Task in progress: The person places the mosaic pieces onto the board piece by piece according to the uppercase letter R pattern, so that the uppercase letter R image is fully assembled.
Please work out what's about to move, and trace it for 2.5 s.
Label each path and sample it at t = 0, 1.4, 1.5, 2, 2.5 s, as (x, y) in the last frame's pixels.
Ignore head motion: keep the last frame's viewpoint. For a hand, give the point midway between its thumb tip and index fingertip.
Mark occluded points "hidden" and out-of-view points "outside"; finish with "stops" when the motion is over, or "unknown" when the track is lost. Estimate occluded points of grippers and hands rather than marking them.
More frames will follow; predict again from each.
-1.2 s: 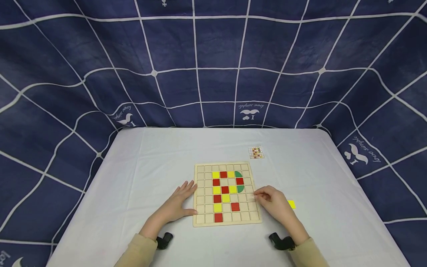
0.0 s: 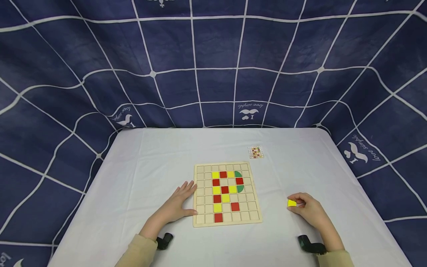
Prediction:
yellow square mosaic tile: (292, 203) (250, 208) (249, 209) (244, 215) (245, 216)
right hand: (289, 206) (245, 212) (244, 213) (244, 218) (243, 219)

